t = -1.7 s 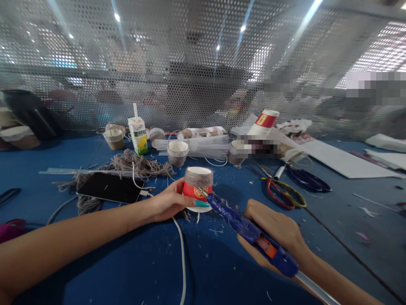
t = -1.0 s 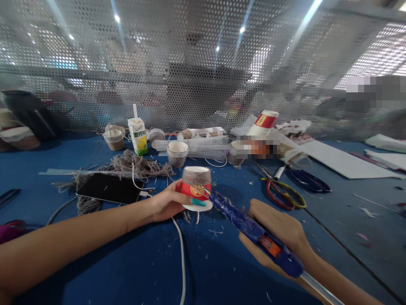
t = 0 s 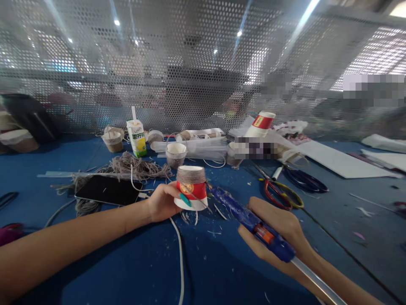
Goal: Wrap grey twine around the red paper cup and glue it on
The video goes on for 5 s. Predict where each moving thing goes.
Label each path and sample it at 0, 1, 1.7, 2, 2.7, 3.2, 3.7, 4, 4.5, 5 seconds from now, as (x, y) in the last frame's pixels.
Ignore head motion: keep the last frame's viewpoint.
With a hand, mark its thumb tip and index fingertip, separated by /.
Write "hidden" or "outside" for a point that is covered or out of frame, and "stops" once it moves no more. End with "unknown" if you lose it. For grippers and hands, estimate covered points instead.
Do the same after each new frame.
red paper cup partly wrapped in twine: (192, 187) (193, 184) (195, 188) (195, 189) (195, 189) (194, 189) (195, 192) (196, 191) (198, 195) (196, 191)
blue hot glue gun: (252, 224) (230, 199) (225, 187) stops
left hand: (183, 197)/(201, 181) (197, 197)/(201, 182) (198, 203)/(205, 184) (198, 204)/(205, 186) (196, 204)/(206, 186) (188, 200)/(206, 187) (186, 201)/(204, 191) (186, 202)/(205, 191) (198, 209)/(209, 191) (190, 203)/(206, 188)
right hand: (247, 214)/(257, 228) (240, 200)/(240, 177) (237, 224)/(228, 226) (245, 209)/(241, 218) (237, 216)/(235, 224) (244, 211)/(244, 217) (240, 213)/(240, 222) (245, 197)/(244, 204) (232, 224)/(227, 230) (245, 206)/(243, 215)

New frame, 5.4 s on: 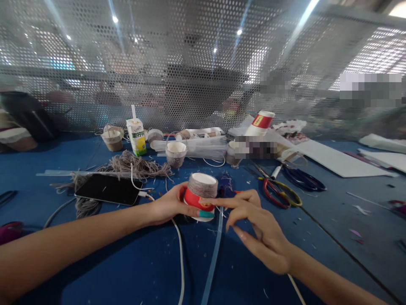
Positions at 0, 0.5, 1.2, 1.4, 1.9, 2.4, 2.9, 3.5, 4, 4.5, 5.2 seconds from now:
red paper cup partly wrapped in twine: (201, 196) (198, 190) (192, 186) (193, 186) (193, 190) (193, 192) (194, 188) (192, 185) (192, 182) (191, 181) (194, 186)
blue hot glue gun: (226, 186) (226, 186) (226, 186) (226, 186) (226, 186) (226, 186) (226, 186) (226, 186) (232, 195) (244, 184) (253, 215)
left hand: (205, 213)/(208, 190) (200, 204)/(208, 187) (198, 201)/(204, 187) (197, 200)/(206, 187) (194, 206)/(207, 192) (192, 208)/(207, 194) (193, 199)/(206, 189) (195, 193)/(204, 183) (192, 186)/(203, 183) (191, 185)/(203, 182) (194, 194)/(205, 185)
right hand: (238, 222)/(233, 228) (242, 213)/(236, 223) (231, 224)/(224, 231) (226, 227)/(219, 232) (231, 228)/(223, 235) (244, 210)/(242, 213) (242, 211)/(239, 219) (233, 193)/(235, 179) (244, 204)/(241, 198) (244, 191)/(245, 189) (240, 212)/(240, 214)

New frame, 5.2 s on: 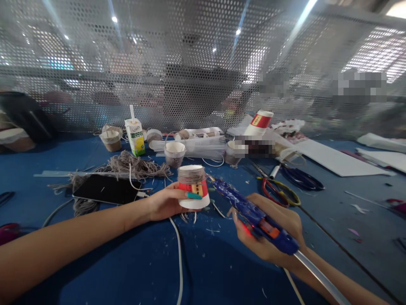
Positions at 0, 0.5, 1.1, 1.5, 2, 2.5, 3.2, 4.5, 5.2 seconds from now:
red paper cup partly wrapped in twine: (193, 186) (193, 187) (194, 187) (193, 187) (192, 187) (190, 181) (195, 191) (195, 191) (198, 217)
blue hot glue gun: (251, 214) (252, 225) (248, 225) (252, 226) (253, 222) (226, 196) (226, 202) stops
left hand: (193, 194)/(204, 185) (193, 195)/(206, 184) (196, 197)/(206, 187) (193, 197)/(205, 187) (192, 195)/(204, 185) (192, 186)/(197, 179) (197, 201)/(206, 189) (194, 203)/(207, 190) (188, 240)/(210, 206)
right hand: (239, 212)/(238, 213) (238, 216)/(243, 222) (239, 216)/(242, 224) (240, 215)/(250, 227) (243, 211)/(255, 225) (231, 202)/(235, 186) (238, 222)/(229, 223) (236, 211)/(234, 207) (201, 171)/(203, 172)

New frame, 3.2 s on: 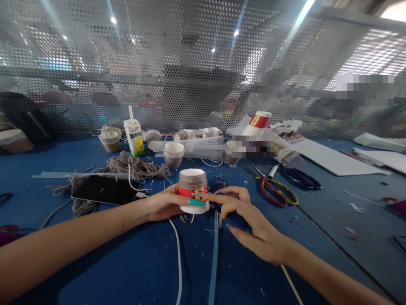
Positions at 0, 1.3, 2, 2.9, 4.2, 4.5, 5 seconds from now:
red paper cup partly wrapped in twine: (193, 191) (194, 191) (197, 217) (197, 213) (198, 205) (201, 212) (196, 205)
loose bunch of grey twine: hidden hidden hidden hidden (161, 143) (167, 148) (168, 148)
left hand: (196, 201)/(205, 189) (193, 203)/(206, 190) (187, 240)/(208, 206) (186, 234)/(213, 207) (184, 219)/(210, 204) (187, 234)/(214, 203) (175, 204)/(189, 183)
right hand: (236, 222)/(227, 223) (234, 211)/(232, 206) (200, 171)/(202, 172) (162, 167)/(162, 169) (170, 127)/(170, 139) (175, 133)/(178, 144) (183, 140)/(185, 149)

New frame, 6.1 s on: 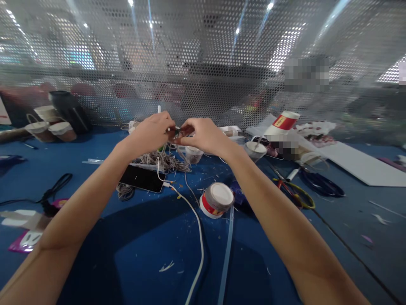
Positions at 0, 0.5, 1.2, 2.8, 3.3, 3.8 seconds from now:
loose bunch of grey twine: (176, 142) (180, 145) (191, 145) (181, 164) (176, 162) (182, 161)
left hand: (172, 132)/(175, 135) (181, 139)/(179, 143) (186, 138)/(184, 139) (202, 131)/(203, 138) (204, 138)/(213, 134) (203, 129)/(212, 122)
right hand: (177, 142)/(182, 135) (188, 143)/(186, 149) (202, 128)/(196, 132) (173, 150)/(175, 148) unknown

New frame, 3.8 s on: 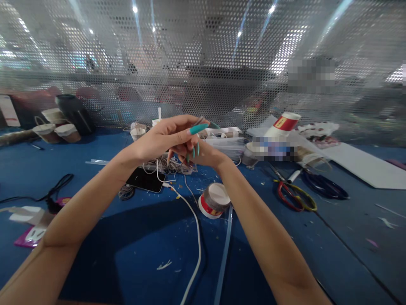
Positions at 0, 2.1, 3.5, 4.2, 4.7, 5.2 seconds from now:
loose bunch of grey twine: (181, 161) (253, 128) (225, 157) (228, 166) stops
single strand of grey twine: hidden (174, 140) (147, 166) (185, 175) (187, 169) (203, 152)
left hand: (200, 130)/(209, 123) (179, 131)/(176, 138) (153, 85)/(150, 113) (200, 145)/(192, 153) (195, 139)/(194, 134) (192, 161)/(185, 166)
right hand: (172, 148)/(178, 156) (259, 97)/(255, 114) (226, 151)/(222, 142) (235, 129)/(227, 127) (200, 149)/(197, 155) (217, 142)/(214, 146)

